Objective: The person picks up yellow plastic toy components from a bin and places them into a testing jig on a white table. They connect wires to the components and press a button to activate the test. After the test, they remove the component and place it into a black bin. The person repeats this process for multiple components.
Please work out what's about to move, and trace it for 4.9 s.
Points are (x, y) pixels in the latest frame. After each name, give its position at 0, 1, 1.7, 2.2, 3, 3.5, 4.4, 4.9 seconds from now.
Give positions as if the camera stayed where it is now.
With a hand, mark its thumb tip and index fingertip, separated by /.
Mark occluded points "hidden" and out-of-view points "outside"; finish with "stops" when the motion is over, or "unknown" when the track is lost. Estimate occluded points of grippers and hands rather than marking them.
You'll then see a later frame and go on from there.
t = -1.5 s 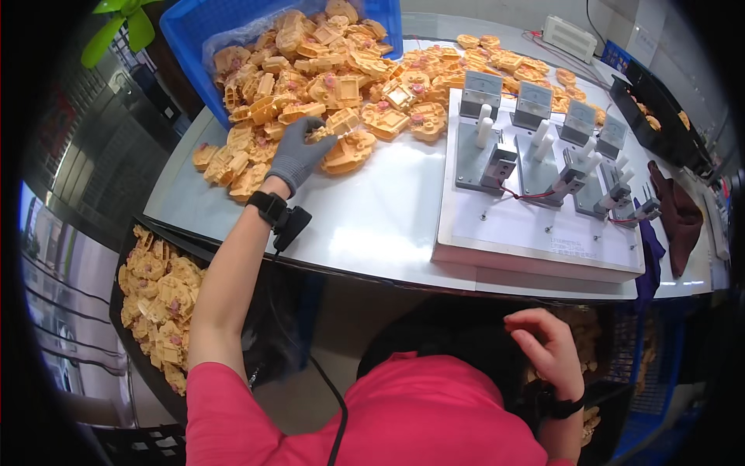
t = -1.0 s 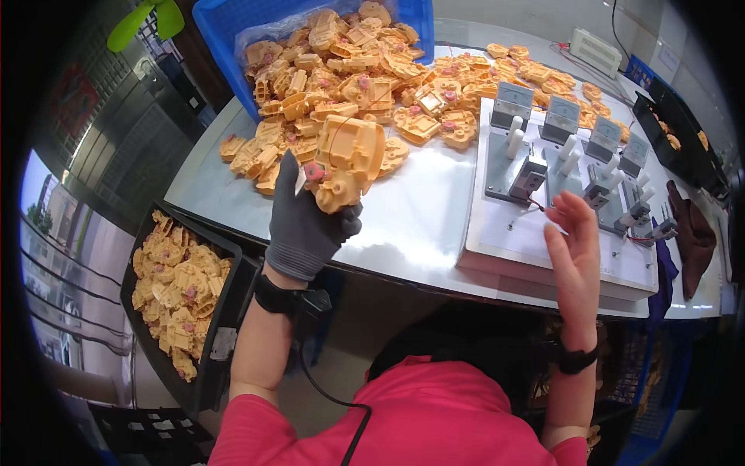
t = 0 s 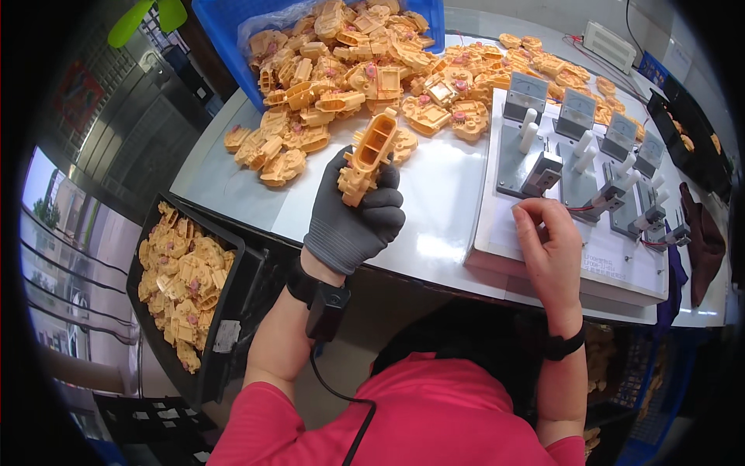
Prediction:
yellow plastic toy gearbox: (367, 158) (373, 155) (506, 95) (532, 133) (538, 127) stops
left hand: (349, 148)/(378, 151) (364, 164)/(398, 166) (511, 72)/(490, 62) (555, 115)/(532, 100) (373, 156)/(376, 113) (374, 186)/(379, 160) (366, 204)/(379, 188) (355, 182)/(360, 152)
right hand: (520, 214)/(523, 210) (539, 203)/(552, 166) (526, 208)/(536, 185) (522, 215)/(534, 187) (522, 185)/(540, 171) (487, 197)/(486, 199) (498, 209)/(499, 211) (507, 207)/(508, 208)

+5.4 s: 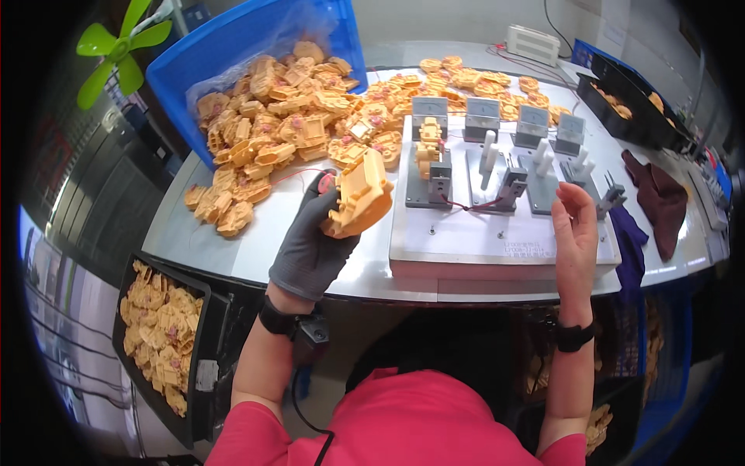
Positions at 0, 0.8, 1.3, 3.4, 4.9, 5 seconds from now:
yellow plastic toy gearbox: (360, 195) (334, 181) (359, 172) (498, 152) stops
yellow plastic toy gearbox: hidden hidden hidden (354, 156) (328, 189) (329, 171)
left hand: (322, 193)/(335, 172) (329, 179)/(367, 173) (340, 164)/(392, 163) (359, 188)/(355, 151) (319, 194)/(319, 167) (300, 165)/(328, 157)
right hand: (557, 204)/(562, 184) (519, 207)/(527, 179) (516, 212)/(520, 184) (529, 209)/(540, 184) (501, 231)/(506, 228) (502, 228)/(505, 225)

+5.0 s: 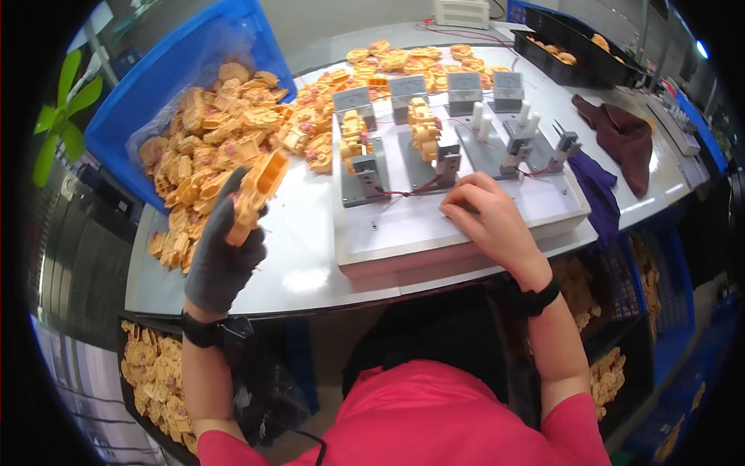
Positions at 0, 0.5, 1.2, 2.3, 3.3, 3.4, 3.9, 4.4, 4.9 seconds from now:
yellow plastic toy gearbox: (257, 196) (290, 152) (336, 107) hidden (490, 123) stops
left hand: (225, 200)/(254, 181) (240, 135)/(305, 151) (296, 102)/(364, 110) (506, 137)/(489, 121) (324, 257)/(317, 240) (318, 263)/(314, 246) (308, 261)/(300, 249) stops
right hand: (449, 207)/(453, 203) (545, 160)/(547, 146) (520, 167)/(524, 146) (521, 170)/(526, 157) (546, 196)/(546, 195) (534, 206)/(539, 205) (502, 201)/(515, 200) (501, 200)/(511, 199) (524, 205)/(524, 201)

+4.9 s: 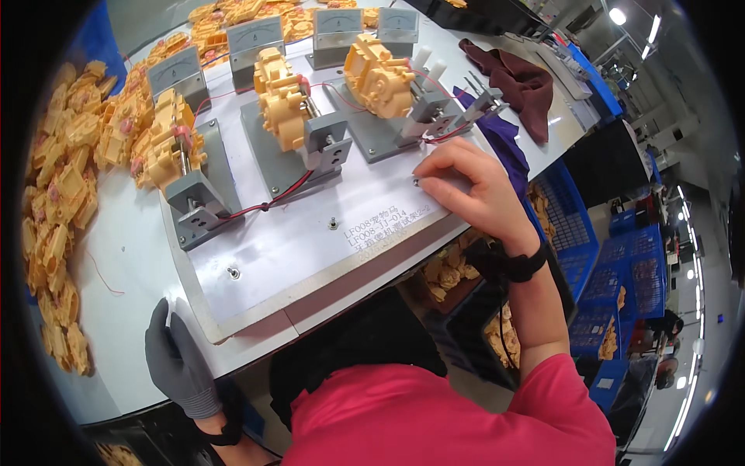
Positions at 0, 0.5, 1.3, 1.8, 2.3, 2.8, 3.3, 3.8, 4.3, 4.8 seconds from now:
right hand: (430, 183)/(428, 175) (427, 185)/(428, 175) (428, 180)/(430, 173) (430, 177)/(430, 173) (361, 226)/(349, 206) (362, 220)/(355, 209) (282, 278)/(253, 252) (280, 272)/(258, 258) (278, 274)/(256, 264) (252, 276)/(252, 268)

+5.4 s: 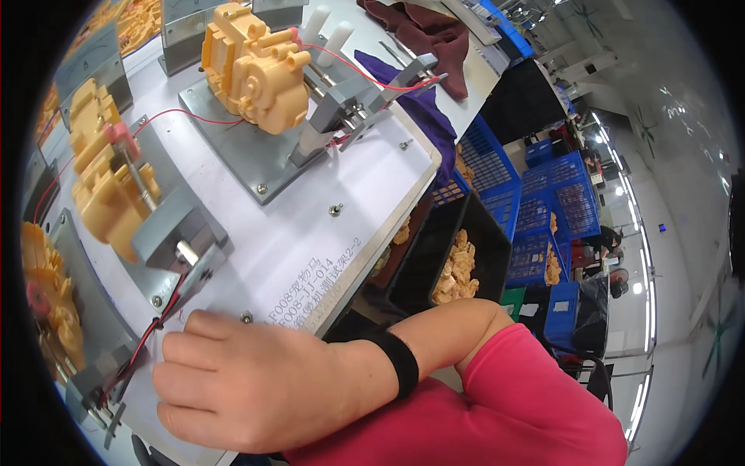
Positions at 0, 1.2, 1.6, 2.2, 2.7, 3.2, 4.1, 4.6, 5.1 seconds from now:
right hand: (209, 423)/(197, 402) (200, 417)/(201, 405) (200, 419)/(204, 407) (207, 429)/(196, 413) (207, 428)/(213, 414) (224, 414)/(201, 406) (154, 416)/(94, 361) (159, 463)/(101, 419) (159, 459)/(104, 426)

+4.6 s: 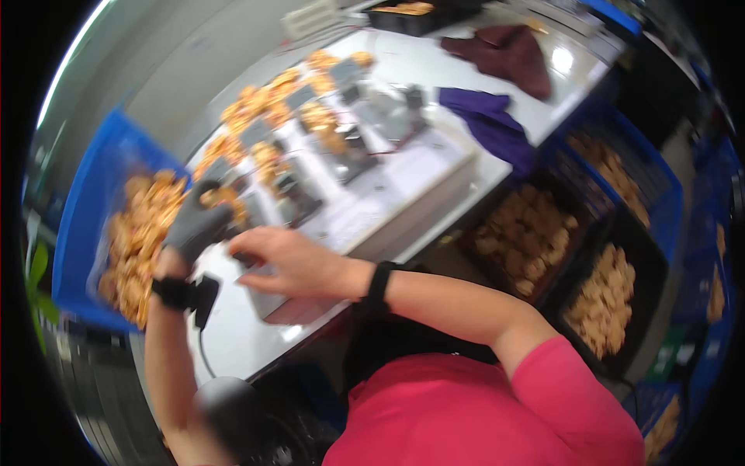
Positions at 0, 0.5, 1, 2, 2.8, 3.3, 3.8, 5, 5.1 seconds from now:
yellow plastic toy gearbox: (223, 204) (216, 208) (352, 306) hidden hidden hidden hidden hidden hidden
left hand: (226, 204)/(222, 187) (214, 198)/(211, 179) (338, 340)/(326, 265) (239, 340)/(228, 326) (273, 326)/(260, 307) stops
right hand: (243, 283)/(232, 252) (245, 290)/(231, 262) (357, 317)/(333, 263) (510, 249)/(504, 250) (371, 227)/(361, 219) (406, 205)/(395, 205) (396, 227)/(382, 214) (379, 234)/(361, 222) (379, 234)/(360, 222)

